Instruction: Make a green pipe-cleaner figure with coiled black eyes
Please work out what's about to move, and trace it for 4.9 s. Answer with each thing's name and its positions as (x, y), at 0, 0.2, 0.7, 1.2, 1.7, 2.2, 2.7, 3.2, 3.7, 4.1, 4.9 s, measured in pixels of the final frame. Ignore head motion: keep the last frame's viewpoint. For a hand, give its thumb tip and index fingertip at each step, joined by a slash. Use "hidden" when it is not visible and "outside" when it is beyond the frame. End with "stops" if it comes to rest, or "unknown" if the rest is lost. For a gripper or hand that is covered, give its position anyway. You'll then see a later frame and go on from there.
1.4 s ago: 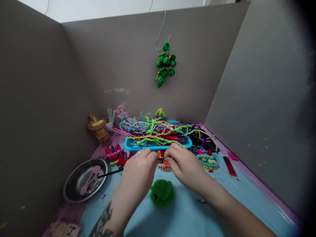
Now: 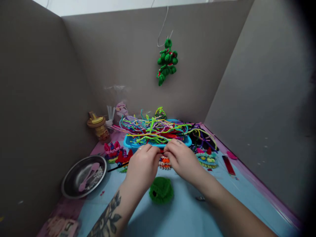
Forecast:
black pipe cleaner: (123, 165) (126, 179) (165, 149) (127, 169) (132, 180) (167, 152) (163, 150) (160, 151) (161, 151) (164, 152) (164, 148)
left hand: (159, 155)/(160, 157) (160, 154)/(162, 157) (162, 152)/(164, 155) (160, 153)/(162, 155) (163, 155)/(165, 159) (167, 155)/(168, 156) (162, 152)/(163, 150) (157, 151)/(157, 152) (158, 153)/(159, 154) (160, 154)/(162, 159) (160, 150)/(161, 155)
right hand: (167, 152)/(165, 157) (169, 148)/(169, 153) (165, 146)/(166, 150) (168, 150)/(166, 154) (170, 151)/(172, 157) (168, 148)/(170, 151) (167, 147)/(169, 148) (168, 150)/(164, 147) (167, 151)/(164, 153) (170, 148)/(171, 154) (167, 147)/(166, 145)

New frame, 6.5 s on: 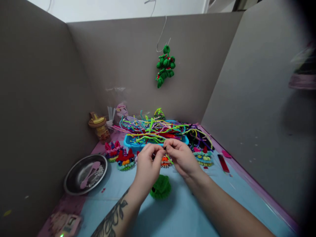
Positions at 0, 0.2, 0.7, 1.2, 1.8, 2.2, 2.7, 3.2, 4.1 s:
black pipe cleaner: (164, 148) (165, 148) (147, 172) (157, 171) (172, 173) (173, 178) (182, 176) (183, 177) (164, 150)
left hand: (162, 151)/(164, 156) (163, 151)/(165, 155) (162, 148)/(157, 155) (163, 146)/(158, 150) (163, 146)/(161, 151) (162, 148)/(158, 155) (163, 149)/(159, 158) (162, 149)/(159, 157) (161, 153)/(162, 159)
right hand: (164, 146)/(167, 148) (164, 148)/(166, 149) (167, 143)/(165, 142) (165, 147)/(162, 142) (167, 147)/(162, 147) (165, 149)/(160, 148) (167, 150)/(160, 150) (167, 150)/(160, 149) (170, 147)/(170, 152)

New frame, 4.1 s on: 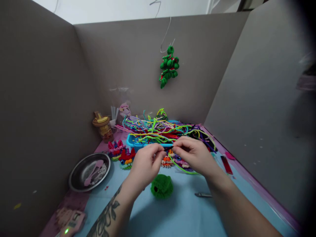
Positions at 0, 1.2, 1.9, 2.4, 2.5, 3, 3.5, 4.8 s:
black pipe cleaner: (167, 149) (168, 150) (164, 174) (165, 173) (165, 171) (170, 170) (184, 168) (163, 150)
left hand: (165, 153)/(165, 158) (165, 154)/(166, 158) (169, 150)/(169, 156) (173, 150)/(169, 157) (174, 150)/(169, 157) (175, 152)/(171, 158) (169, 151)/(168, 148) (161, 147)/(160, 155)
right hand: (174, 147)/(174, 152) (172, 146)/(172, 151) (171, 142)/(169, 142) (172, 145)/(174, 150) (172, 145)/(174, 150) (169, 145)/(172, 149) (169, 145)/(170, 147) (166, 151)/(165, 155)

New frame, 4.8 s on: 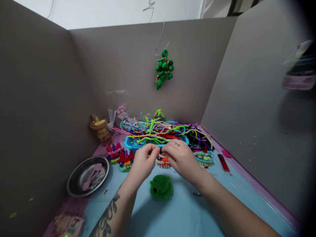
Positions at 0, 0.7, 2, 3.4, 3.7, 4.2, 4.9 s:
black pipe cleaner: (161, 151) (171, 126) (178, 137) (168, 135) (165, 128) (160, 131) (156, 127)
left hand: (159, 148)/(158, 156) (162, 159)/(159, 167) (162, 151)/(162, 150) (164, 156)/(163, 161) (161, 149)/(159, 151) (161, 153)/(158, 159) (159, 148)/(158, 153)
right hand: (163, 152)/(163, 156) (164, 158)/(163, 151) (163, 146)/(165, 149) (162, 148)/(169, 153) (161, 149)/(165, 152) (162, 151)/(166, 155) (160, 149)/(163, 151)

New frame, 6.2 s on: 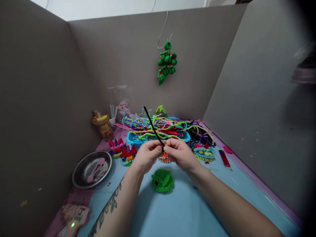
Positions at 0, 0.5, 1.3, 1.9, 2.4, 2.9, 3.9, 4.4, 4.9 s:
black pipe cleaner: (153, 128) (154, 127) (155, 128) (152, 129) (185, 149) (196, 196) (139, 156) (139, 158) (145, 161)
small metal scissors: (195, 188) (195, 188) (195, 188) (195, 188) (195, 188) (195, 188) (213, 189) (219, 196) (204, 223)
left hand: (165, 147)/(166, 144) (164, 146)/(164, 143) (162, 145)/(159, 151) (162, 148)/(158, 154) (188, 180)/(182, 182) outside/(190, 235) (134, 180)/(134, 181) (133, 182)/(134, 185) (138, 189)/(138, 189)
right hand: (163, 148)/(169, 151) (163, 146)/(169, 150) (163, 145)/(166, 147) (161, 148)/(166, 151) (185, 175)/(190, 180) outside (225, 188)/(220, 190) (233, 198)/(228, 200) outside

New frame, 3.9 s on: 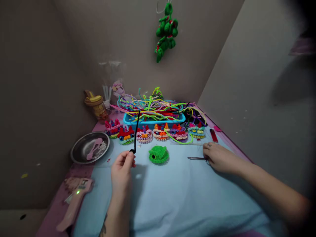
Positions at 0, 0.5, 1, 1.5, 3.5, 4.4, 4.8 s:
black pipe cleaner: (136, 132) (136, 135) (142, 136) (150, 141) (133, 145) stops
small metal scissors: (201, 159) (206, 163) (193, 180) (157, 180) (141, 167) (143, 173) (142, 171)
left hand: (133, 153)/(133, 155) (132, 155)/(132, 158) (137, 159)/(137, 160) (141, 162)/(143, 162) (126, 157)/(128, 156) stops
right hand: (211, 157)/(207, 160) (217, 164)/(212, 166) (197, 191)/(198, 194) (162, 193)/(162, 199) (146, 176)/(151, 178) (148, 182)/(151, 186) (148, 181)/(153, 185)

